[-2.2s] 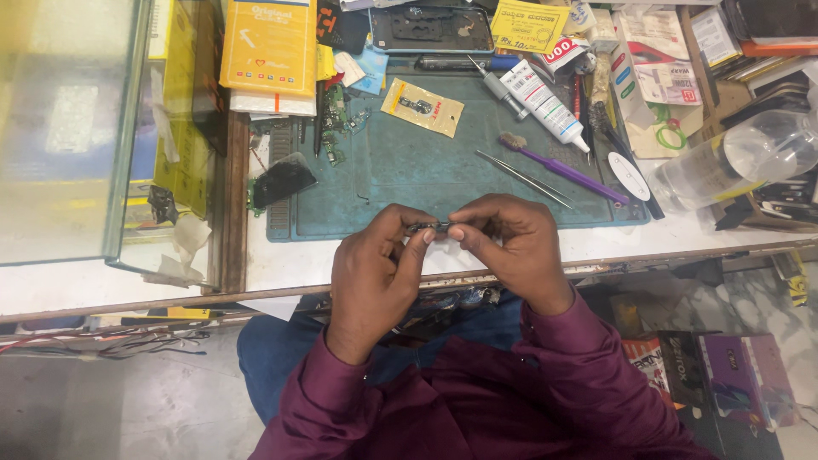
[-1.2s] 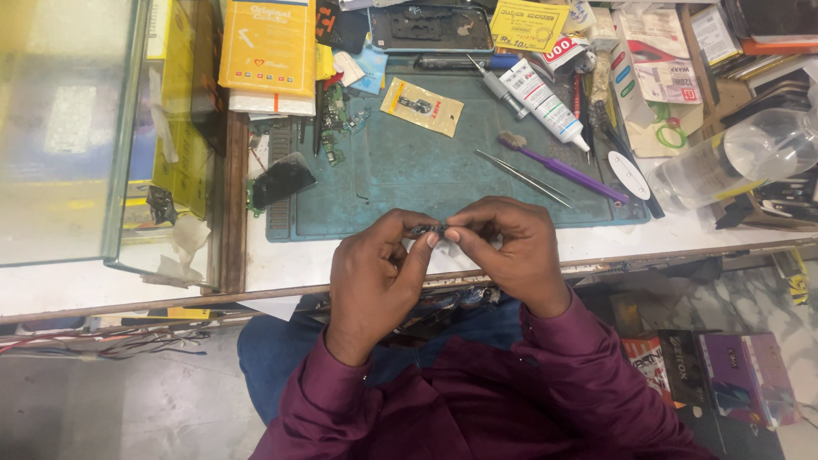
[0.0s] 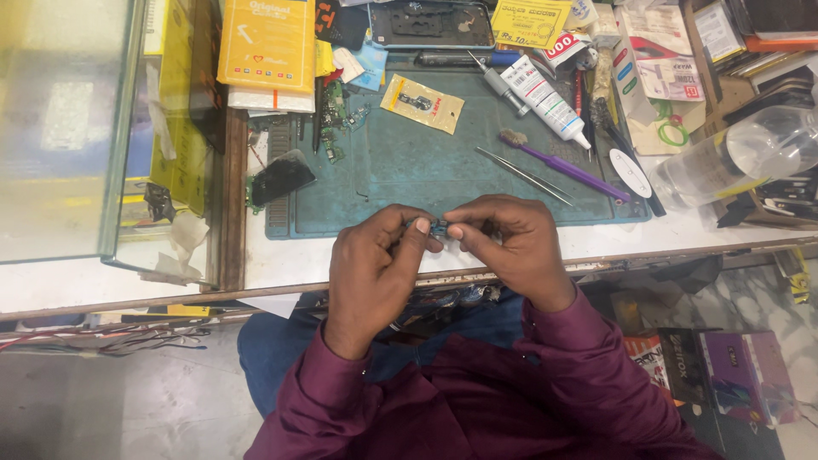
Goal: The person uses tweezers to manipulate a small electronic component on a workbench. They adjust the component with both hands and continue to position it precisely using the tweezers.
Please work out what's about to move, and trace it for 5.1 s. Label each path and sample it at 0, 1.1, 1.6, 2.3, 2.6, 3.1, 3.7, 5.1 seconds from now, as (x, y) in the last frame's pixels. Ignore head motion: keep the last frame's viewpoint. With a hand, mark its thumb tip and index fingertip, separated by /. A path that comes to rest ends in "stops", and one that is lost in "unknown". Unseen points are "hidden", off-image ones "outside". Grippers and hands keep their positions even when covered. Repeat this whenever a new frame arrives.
small blue circuit board: (436, 227) (432, 229) (417, 226) (421, 186) (415, 190) (414, 199) (413, 197) (408, 183)
purple toothbrush: (564, 166) (564, 166) (564, 166) (551, 157) (558, 161) (500, 195) (501, 193) (537, 151)
metal tweezers: (524, 175) (524, 175) (524, 175) (524, 175) (524, 175) (524, 175) (524, 175) (576, 170)
left hand: (425, 223)/(431, 225) (435, 236)/(428, 226) (427, 231)/(424, 221) (429, 188)/(428, 178) (425, 194)/(420, 185) (424, 199)/(418, 196) (421, 198)/(415, 197) (412, 192)/(421, 165)
right hand: (453, 233)/(450, 217) (448, 235)/(449, 224) (475, 217)/(474, 211) (557, 166)/(562, 148) (559, 165)/(562, 152) (481, 204)/(506, 190) (485, 192)/(507, 189) (564, 178)/(573, 154)

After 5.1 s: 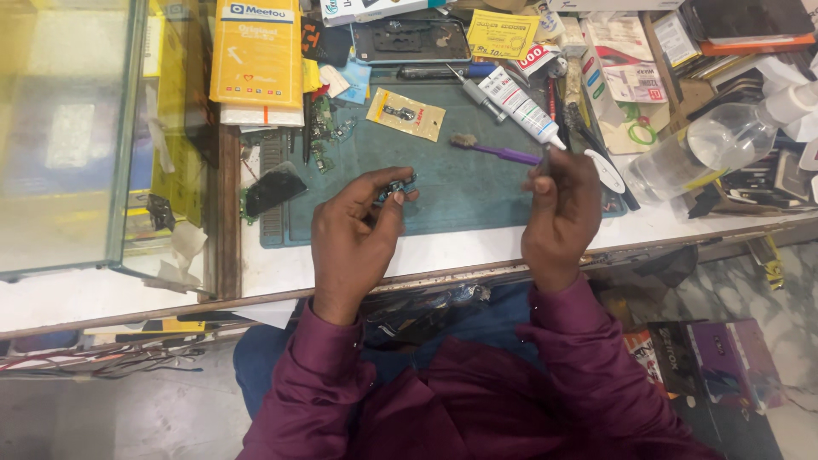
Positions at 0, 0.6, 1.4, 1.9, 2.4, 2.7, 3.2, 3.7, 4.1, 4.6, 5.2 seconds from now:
small blue circuit board: (395, 188) (402, 193) (407, 198) stops
metal tweezers: (546, 166) (527, 189) (494, 218) (491, 217) (489, 221) (493, 218) (491, 216) (488, 221) (492, 219) (486, 217) (484, 217)
left hand: (400, 197)/(407, 170) (411, 203)/(412, 174) (417, 209)/(416, 177) (416, 210)/(416, 178) (417, 210)/(417, 177) stops
right hand: (541, 176)/(547, 155) (510, 183)/(510, 181) (458, 213)/(470, 202) (455, 213)/(465, 203) (448, 216)/(459, 205) (452, 212)/(463, 203) (449, 212)/(460, 203) (447, 217)/(457, 208) (450, 215)/(461, 205) (444, 221)/(453, 206) (444, 219)/(451, 206)

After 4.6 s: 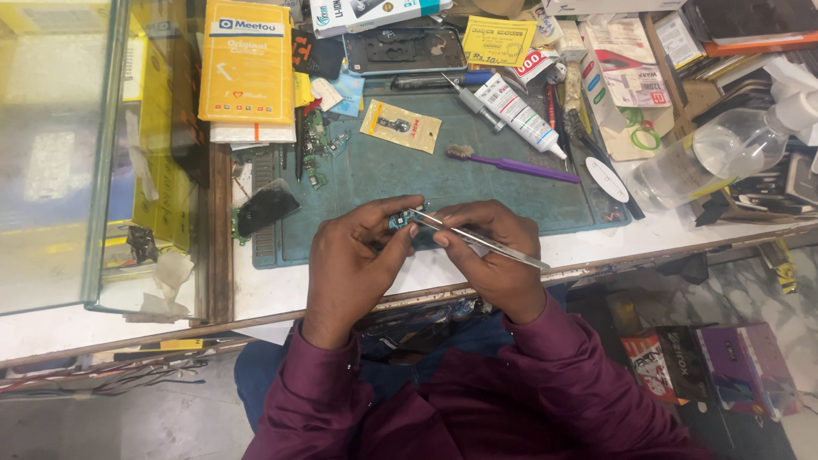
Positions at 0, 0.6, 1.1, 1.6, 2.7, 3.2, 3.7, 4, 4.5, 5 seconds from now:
metal tweezers: (482, 240) (480, 240) (481, 240) (482, 239) (486, 238) (485, 244) (470, 261) (470, 266) (455, 275) (449, 267)
left hand: (413, 229)/(418, 199) (414, 227)/(417, 198) (415, 228)/(417, 197) (415, 229)/(417, 197) (408, 224)/(397, 211) (403, 231)/(400, 221) (401, 230)/(400, 217) (398, 229)/(399, 217) (395, 228)/(396, 221) (396, 223)/(393, 208)
right hand: (441, 237)/(449, 221) (441, 235)/(448, 222) (440, 234)/(449, 220) (443, 234)/(450, 221) (447, 235)/(458, 221) (443, 242)/(455, 232) (426, 253)/(442, 245) (426, 259)/(443, 248) (412, 261)/(426, 251) (426, 253)/(415, 246)

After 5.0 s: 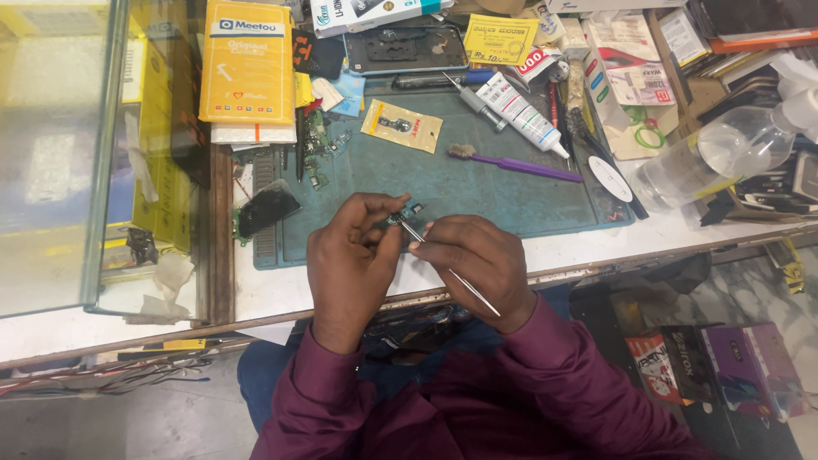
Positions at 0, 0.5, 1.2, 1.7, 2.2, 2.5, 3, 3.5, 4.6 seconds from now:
metal tweezers: (450, 268) (460, 267) (462, 265) (491, 239) (490, 238) (493, 238) (496, 233) (491, 235) (498, 228)
left hand: (396, 224)/(394, 209) (400, 226)/(392, 221) (398, 222)/(397, 197) (405, 226)/(405, 195) (408, 228)/(412, 199) (409, 229)/(413, 200) (406, 227)/(410, 193) (408, 230)/(413, 196) (405, 226)/(406, 185)
right hand: (427, 254)/(415, 247) (423, 255)/(431, 240) (426, 253)/(434, 240) (449, 240)/(456, 223) (451, 236)/(457, 228) (454, 235)/(460, 232) (462, 227)/(469, 226) (453, 229)/(460, 229) (465, 215)/(472, 222)

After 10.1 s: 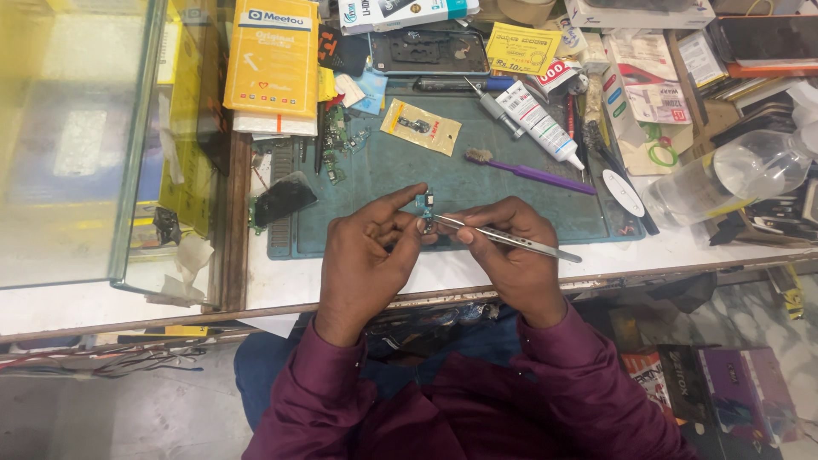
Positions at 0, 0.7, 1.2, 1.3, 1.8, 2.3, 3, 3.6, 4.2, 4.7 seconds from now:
small blue circuit board: (424, 211) (425, 211) (427, 213) (427, 213) (428, 215) (429, 214) (429, 216) (432, 213) (441, 213) (443, 220)
left hand: (417, 228)/(424, 184) (420, 223)/(427, 185) (420, 219)/(432, 184) (420, 220)/(434, 185) (420, 220)/(434, 185) (420, 221)/(434, 185) (417, 222)/(432, 186) (427, 239)/(438, 182) (431, 229)/(430, 217) (429, 232)/(433, 221)

